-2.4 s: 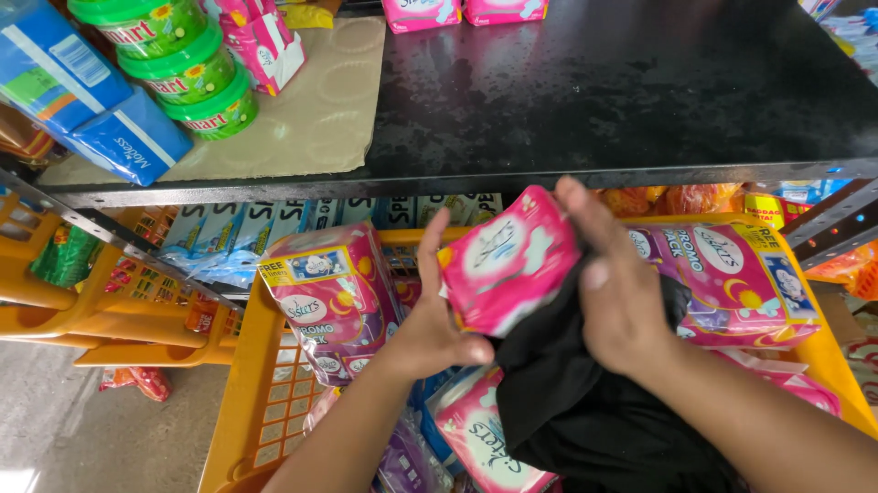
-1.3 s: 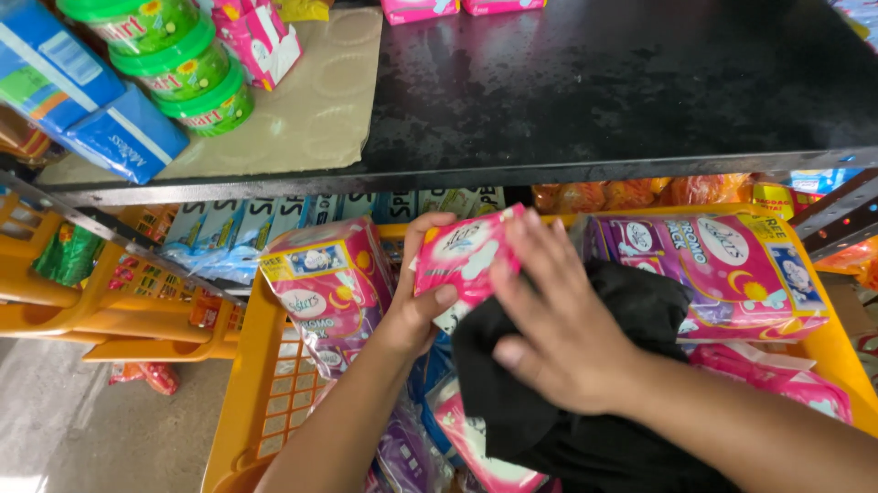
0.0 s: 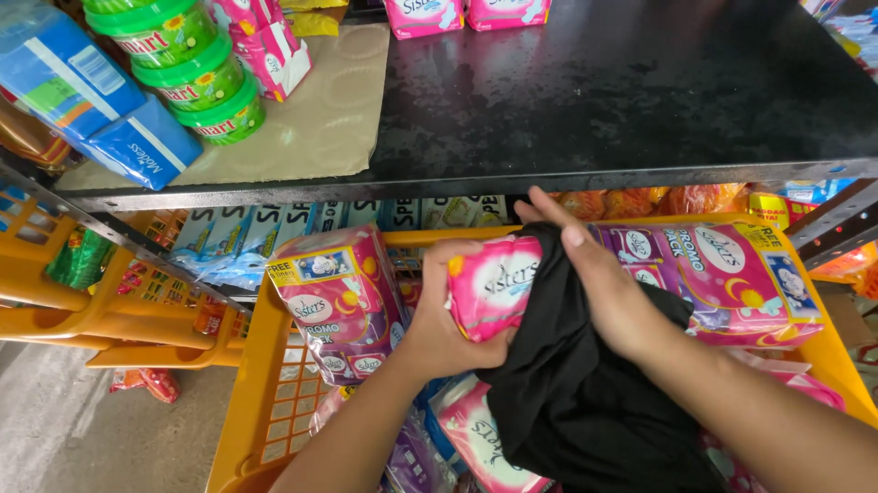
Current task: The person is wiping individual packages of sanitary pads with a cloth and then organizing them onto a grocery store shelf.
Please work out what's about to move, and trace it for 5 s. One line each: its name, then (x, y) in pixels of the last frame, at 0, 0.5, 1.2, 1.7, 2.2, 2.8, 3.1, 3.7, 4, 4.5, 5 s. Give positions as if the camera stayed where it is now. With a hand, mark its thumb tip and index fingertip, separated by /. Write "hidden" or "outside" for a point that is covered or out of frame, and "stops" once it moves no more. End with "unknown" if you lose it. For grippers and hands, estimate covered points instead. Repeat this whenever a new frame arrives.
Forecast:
pink Sisters sanitary pad pack: (494, 285) (495, 281) (474, 276) (446, 245) (477, 267) (492, 268) (487, 266) (469, 257) (474, 240) (484, 244) (468, 245)
black cloth: (583, 383) (575, 377) (566, 360) (563, 360) (563, 373) (573, 389) (569, 388) (557, 381) (564, 387) (567, 384) (569, 392)
left hand: (506, 321)/(471, 246) (498, 324)/(464, 221) (461, 272)/(478, 228) (410, 241)/(391, 191) (476, 268)/(460, 213) (505, 305)/(491, 226) (501, 302)/(488, 228) (506, 296)/(479, 227) (503, 287)/(424, 204) (504, 293)/(441, 208) (494, 293)/(420, 209)
right hand: (567, 236)/(535, 196) (584, 256)/(551, 253) (534, 288)/(548, 202) (591, 238)/(584, 207) (503, 297)/(503, 219) (524, 307)/(504, 266) (519, 298)/(511, 256) (510, 301)/(504, 253) (506, 314)/(498, 276) (538, 290)/(520, 246) (541, 317)/(502, 268)

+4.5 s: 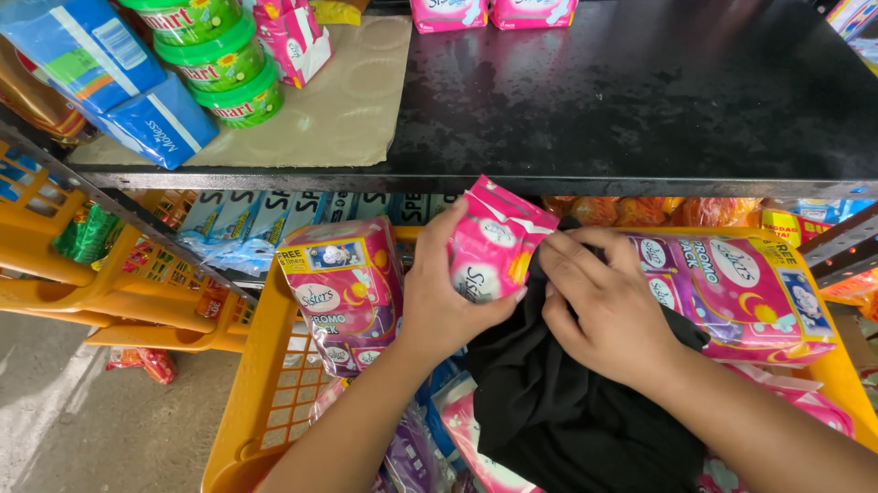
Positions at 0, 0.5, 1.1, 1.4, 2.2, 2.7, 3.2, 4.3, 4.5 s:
pink Sisters sanitary pad pack: (498, 244) (481, 245) (495, 237) (496, 237) (488, 257) (474, 249) (401, 200) (490, 265) (485, 272)
black cloth: (576, 390) (576, 398) (575, 399) (590, 402) (589, 396) (578, 389) (580, 383) (584, 399) (581, 395)
left hand: (515, 295)/(457, 206) (505, 294)/(435, 205) (518, 280)/(453, 202) (522, 280)/(455, 204) (492, 274)/(430, 197) (484, 272)/(417, 187) (461, 234)/(442, 193) (496, 295)/(476, 218) (506, 304)/(484, 224)
right hand: (551, 294)/(536, 248) (551, 321)/(515, 270) (534, 279)/(537, 227) (546, 260)/(543, 214) (580, 254)/(578, 241) (559, 263)/(542, 238) (581, 242)/(571, 196) (550, 295)/(529, 262) (554, 296)/(527, 261)

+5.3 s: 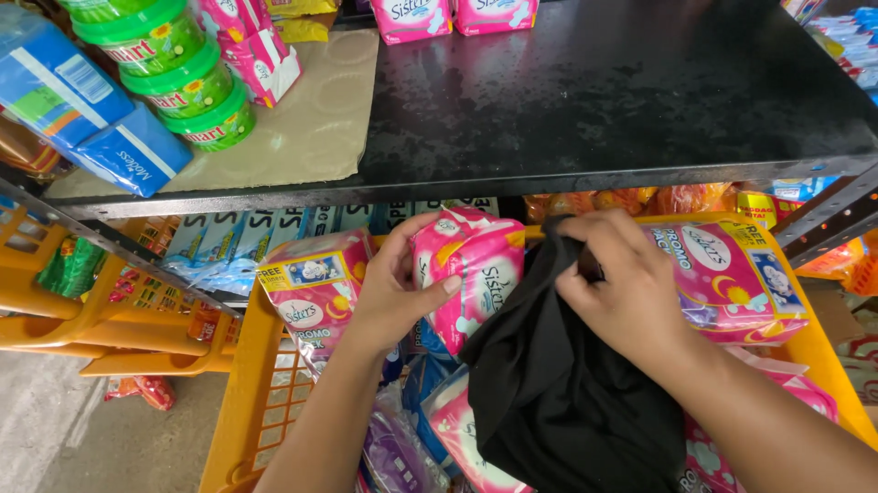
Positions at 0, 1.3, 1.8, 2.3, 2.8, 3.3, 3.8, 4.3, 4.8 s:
pink Sisters sanitary pad pack: (471, 274) (454, 246) (467, 267) (460, 252) (447, 248) (439, 241) (420, 247) (438, 255) (519, 259)
black cloth: (565, 381) (559, 373) (566, 381) (551, 378) (550, 361) (553, 354) (550, 358) (518, 346) (518, 346)
left hand: (463, 284)/(437, 215) (476, 278)/(452, 222) (484, 303)/(453, 227) (468, 305)/(439, 223) (404, 246)/(449, 237) (409, 248)/(434, 231) (378, 249)/(393, 238) (373, 244)/(420, 223) (413, 242)/(442, 202)
right hand: (569, 252)/(554, 230) (520, 259)/(496, 232) (534, 267)/(499, 236) (522, 310)/(503, 227) (496, 352)/(470, 277) (463, 361)/(451, 277) (455, 374)/(405, 338) (521, 378)/(484, 303) (545, 320)/(552, 173)

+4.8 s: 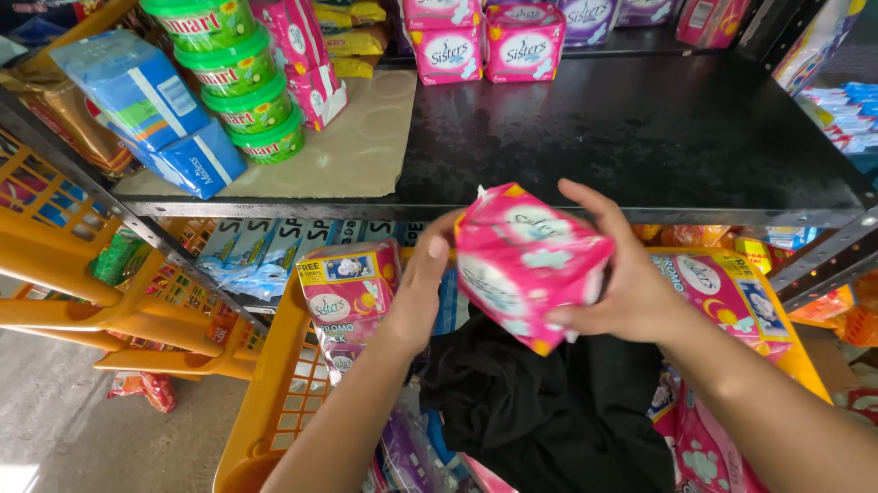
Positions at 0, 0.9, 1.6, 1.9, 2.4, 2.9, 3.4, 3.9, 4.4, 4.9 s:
pink Sisters sanitary pad pack: (530, 266) (516, 192) outside outside outside outside outside (487, 18) stops
black cloth: (549, 408) (549, 408) (549, 408) (549, 408) (549, 408) (549, 408) (549, 408) (549, 408) (549, 408) (513, 365)
left hand: (439, 241)/(464, 212) (510, 236)/(480, 183) outside outside outside (492, 24)/outside (496, 21)/outside (439, 139)/(442, 121) (352, 266)/(345, 234) (365, 277)/(341, 218)
right hand: (550, 320)/(563, 191) (532, 267)/(543, 174) outside outside (545, 3)/outside (545, 12)/outside (553, 11)/outside (568, 33)/outside (532, 119)/(519, 126) (549, 395)/(511, 370)

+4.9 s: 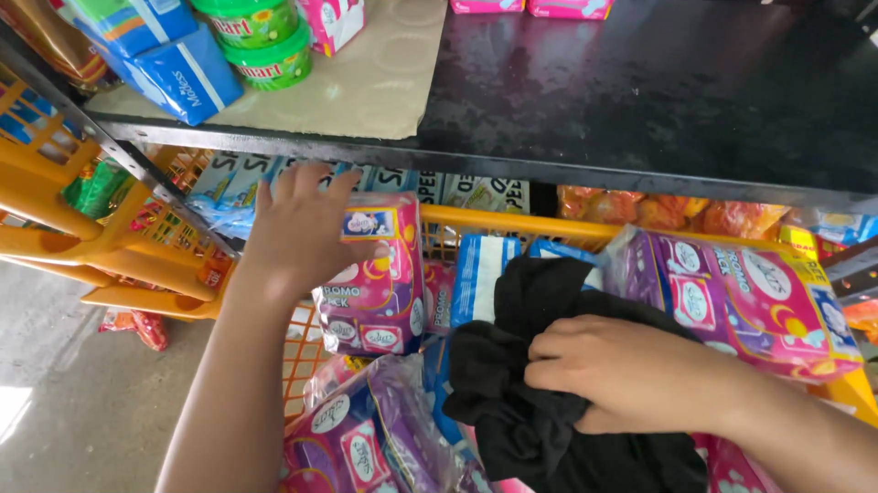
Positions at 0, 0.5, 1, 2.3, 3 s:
black cloth: (562, 390) (614, 361) (582, 326) (541, 283) (543, 306)
second pink sanitary pad pack: (734, 468) (734, 468) (747, 464) (583, 181) hidden
left hand: (377, 253)/(353, 179) outside/(542, 488) outside (468, 193)/(536, 188) (490, 213)/(554, 222)
right hand: (588, 416)/(545, 383) (635, 263)/(587, 249) (616, 241)/(577, 238) (482, 318)/(501, 235) (528, 319)/(522, 260)

